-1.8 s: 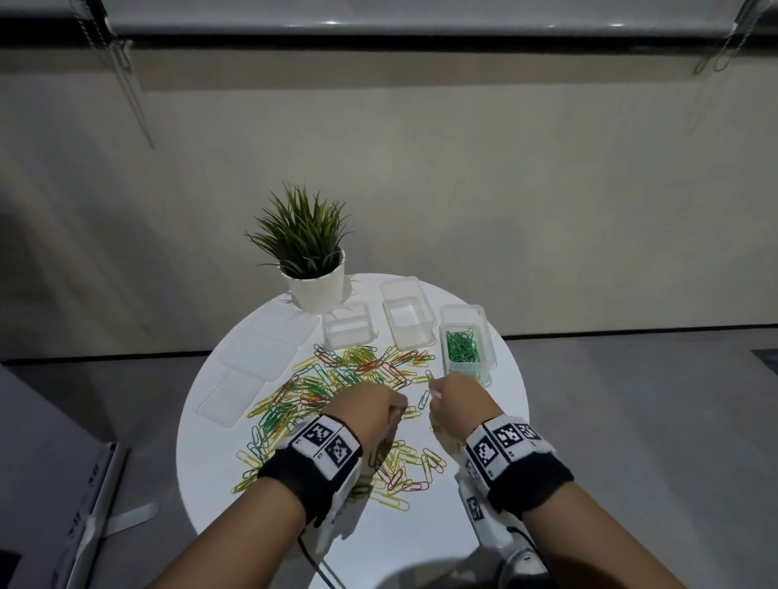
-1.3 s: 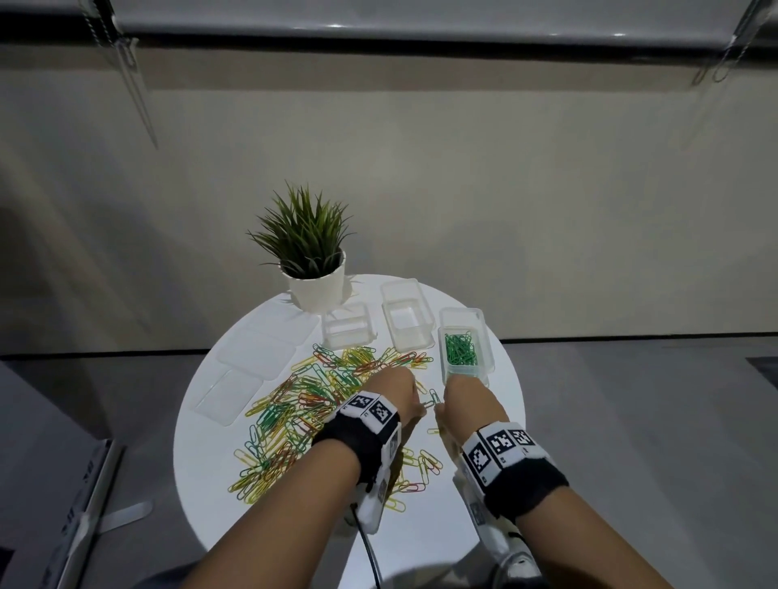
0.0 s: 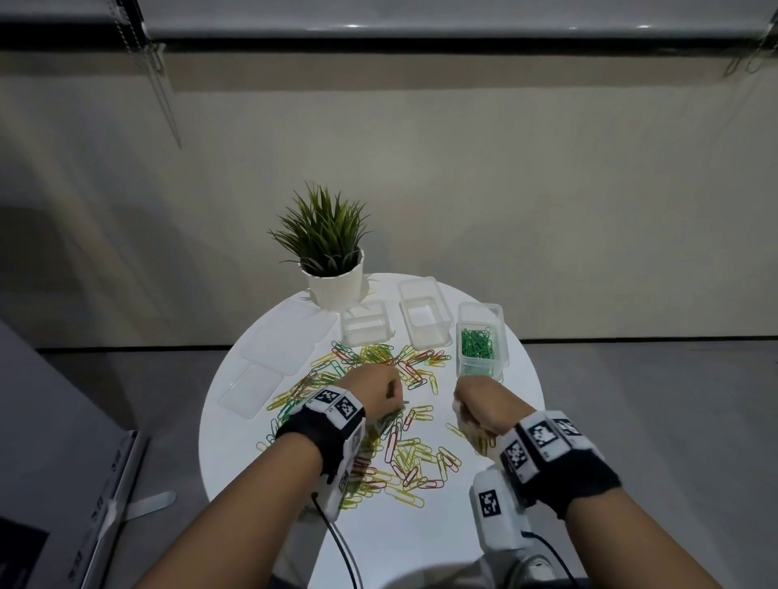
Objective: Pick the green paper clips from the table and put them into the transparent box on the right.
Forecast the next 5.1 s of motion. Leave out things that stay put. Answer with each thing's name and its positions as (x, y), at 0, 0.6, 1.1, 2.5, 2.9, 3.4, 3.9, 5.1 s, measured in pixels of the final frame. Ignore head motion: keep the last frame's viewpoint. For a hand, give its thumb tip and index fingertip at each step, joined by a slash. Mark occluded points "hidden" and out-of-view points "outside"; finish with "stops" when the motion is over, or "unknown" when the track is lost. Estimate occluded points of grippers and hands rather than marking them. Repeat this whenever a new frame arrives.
left hand: (400, 394)/(397, 397) (353, 382)/(368, 395) (372, 398)/(368, 408) (367, 402)/(359, 406) (363, 410)/(361, 413) (371, 353)/(362, 385) (356, 392)/(361, 408) (386, 393)/(382, 391)
right hand: (458, 398)/(461, 406) (411, 402)/(412, 418) (407, 415)/(412, 408) (391, 407)/(385, 420) (392, 421)/(393, 417) (441, 352)/(450, 374) (410, 389)/(397, 394) (426, 362)/(421, 375)

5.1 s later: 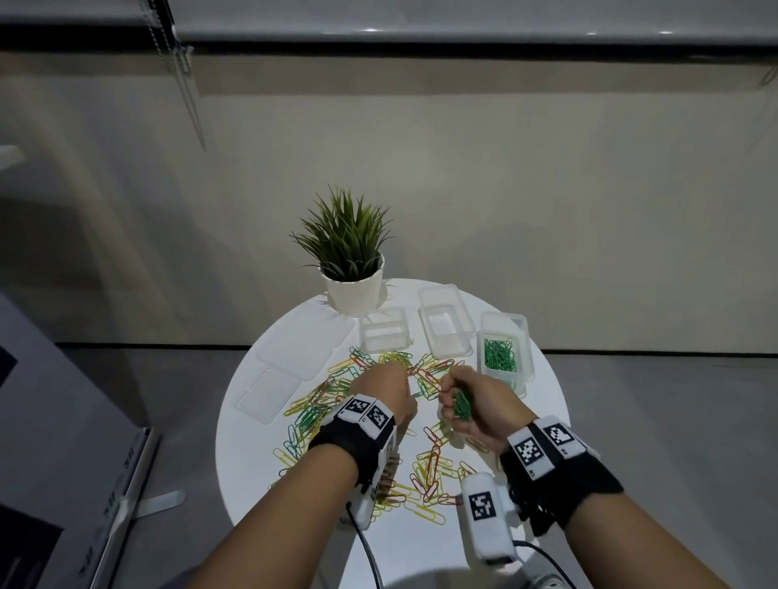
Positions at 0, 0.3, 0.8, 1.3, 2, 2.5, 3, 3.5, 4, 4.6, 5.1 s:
bunch of green paper clips: (462, 404) (467, 405) (476, 406) (485, 407) hidden hidden (501, 353) hidden hidden hidden hidden
bunch of green paper clips: hidden (365, 402) (360, 398) hidden hidden hidden hidden hidden (508, 354) hidden hidden
left hand: (405, 403)/(401, 400) (383, 386)/(372, 392) (377, 379)/(379, 387) (417, 383)/(425, 372) (432, 379)/(443, 385) (431, 395)/(428, 389) (440, 367)/(430, 379) (517, 339)/(518, 330) (509, 337)/(515, 325) (416, 417)/(438, 372) (424, 422)/(443, 368)
right hand: (449, 373)/(444, 387) (429, 391)/(428, 381) (428, 395)/(433, 380) (468, 384)/(486, 404) (492, 398)/(472, 408) (500, 364)/(479, 374) (517, 323)/(503, 312) (556, 406)/(541, 386) (521, 414)/(504, 391) (443, 422)/(449, 373) (443, 409)/(449, 361)

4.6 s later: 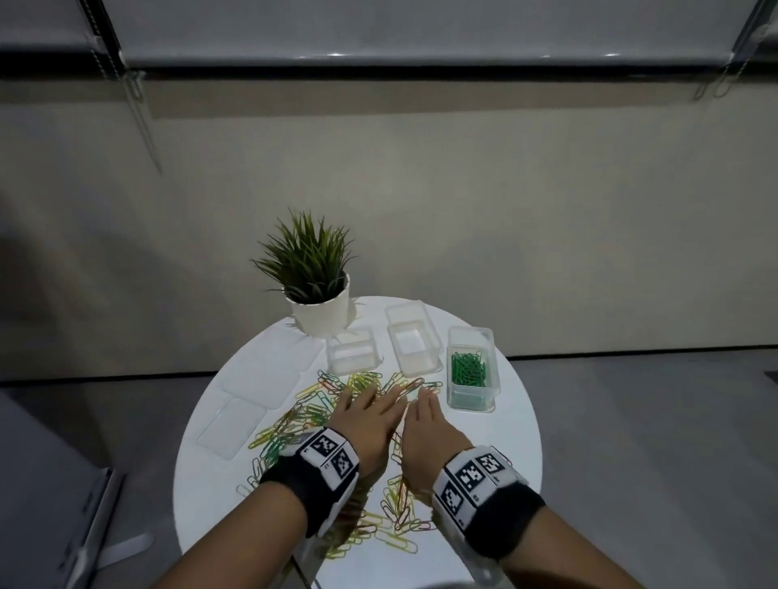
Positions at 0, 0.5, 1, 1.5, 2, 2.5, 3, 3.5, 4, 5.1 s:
pile of mixed colored paper clips: (346, 443) (346, 447) (341, 447) (357, 465) stops
left hand: (387, 440)/(408, 391) (395, 444)/(412, 386) (393, 393)/(395, 397) (360, 385)/(357, 385) (365, 388)/(359, 392) (362, 384)/(360, 392) (349, 381)/(347, 387) (372, 403)/(369, 391) (378, 402)/(376, 402) (354, 390)/(358, 393)
right hand: (413, 443)/(418, 391) (413, 430)/(417, 380) (415, 417)/(417, 377) (435, 419)/(429, 406) (442, 428)/(436, 419) (445, 437)/(439, 437) (390, 384)/(392, 390) (400, 393)/(402, 398) (410, 394)/(387, 369) (403, 397)/(395, 395)

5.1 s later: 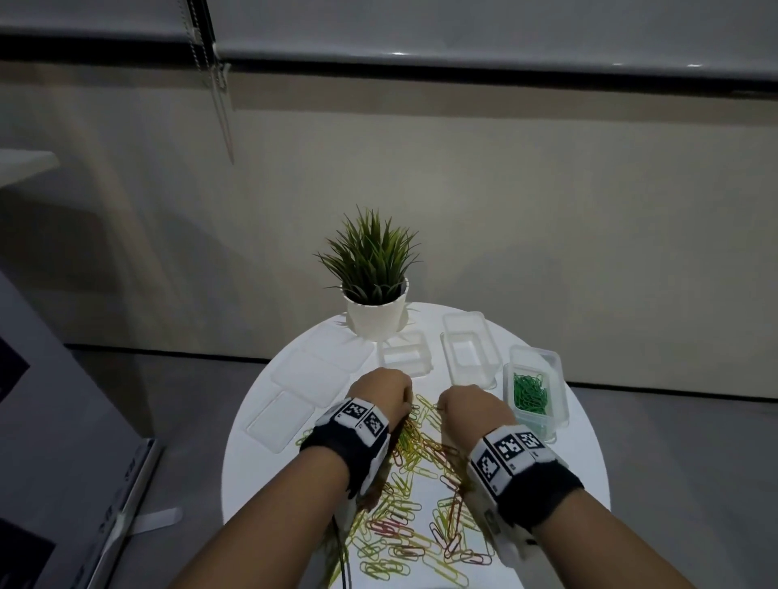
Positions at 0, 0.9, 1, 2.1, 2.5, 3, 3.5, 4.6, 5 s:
bunch of green paper clips: hidden (470, 418) (464, 422) hidden hidden (462, 402) hidden hidden hidden
left hand: (405, 399)/(407, 403) (365, 396)/(377, 397) (369, 422)/(380, 421) (354, 374)/(367, 385) (373, 390)/(377, 390) (373, 395)/(370, 399) (384, 385)/(382, 392) (396, 395)/(378, 397) (384, 399)/(377, 403)
right hand: (457, 413)/(446, 410) (461, 404)/(467, 405) (457, 408)/(455, 410) (403, 386)/(392, 398) (418, 400)/(420, 405) (456, 384)/(462, 385) (440, 406)/(438, 414) (441, 412)/(444, 409) (458, 404)/(452, 400)

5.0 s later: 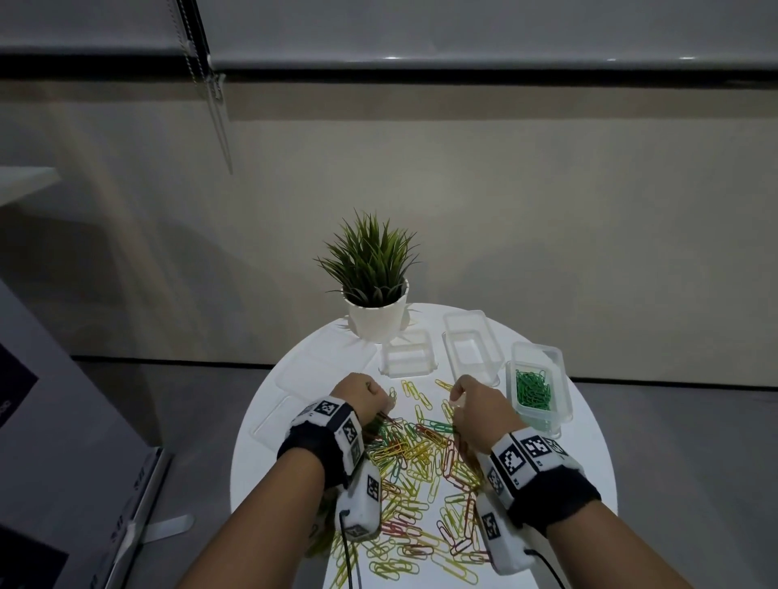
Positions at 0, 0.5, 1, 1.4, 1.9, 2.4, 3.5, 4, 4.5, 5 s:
bunch of green paper clips: hidden hidden hidden hidden (409, 411) (409, 415) (354, 400) (358, 394) (361, 389) (325, 411)
left hand: (389, 400)/(382, 404) (379, 375)/(381, 380) (414, 404)/(411, 418) (422, 403)/(421, 410) (422, 418)/(423, 424) (425, 429)/(419, 427) (362, 371)/(364, 387) (396, 422)/(385, 414) (394, 386)/(400, 391) (334, 378)/(329, 401)
right hand: (462, 403)/(456, 399) (446, 404)/(446, 412) (466, 398)/(468, 406) (456, 414)/(470, 420) (436, 413)/(445, 419) (454, 381)/(452, 402) (416, 419)/(422, 426) (464, 391)/(475, 395) (439, 400)/(436, 408) (443, 446)/(431, 449)

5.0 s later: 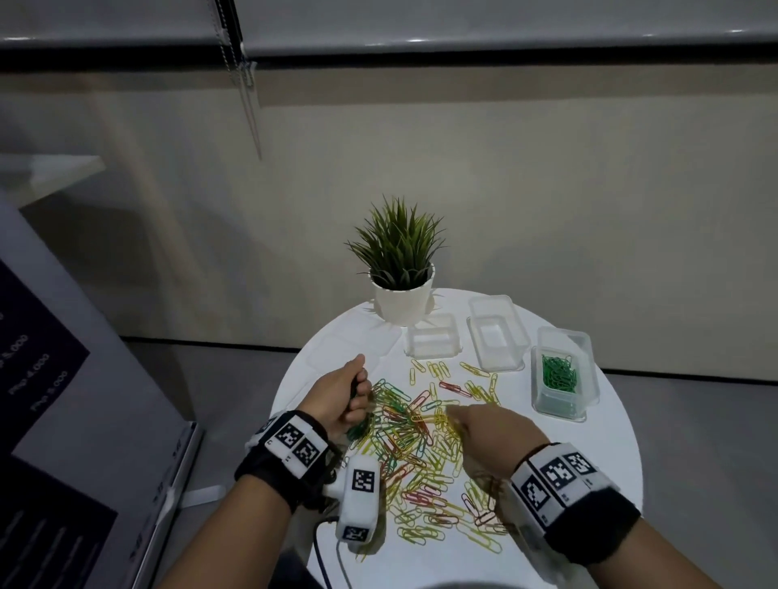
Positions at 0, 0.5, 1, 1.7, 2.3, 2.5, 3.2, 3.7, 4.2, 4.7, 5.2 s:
bunch of green paper clips: (355, 387) (372, 374) (388, 362) (355, 390) (354, 392) (354, 392) (342, 389) hidden hidden hidden hidden
left hand: (363, 357)/(359, 378) (394, 378)/(393, 380) (404, 361)/(404, 372) (378, 389)/(377, 394) (386, 375)/(385, 388) (362, 370)/(363, 380) (350, 359)/(355, 376) (368, 371)/(366, 384) (340, 360)/(361, 368) (373, 402)/(393, 397) (372, 372)/(376, 388)
right hand: (468, 425)/(456, 427) (435, 395)/(437, 396) (469, 374)/(479, 379) (474, 449)/(448, 401) (446, 389)/(438, 395) (444, 372)/(447, 386) (408, 403)/(412, 406) (448, 387)/(462, 394) (429, 375)/(432, 385) (424, 393)/(412, 391) (413, 385)/(420, 385)

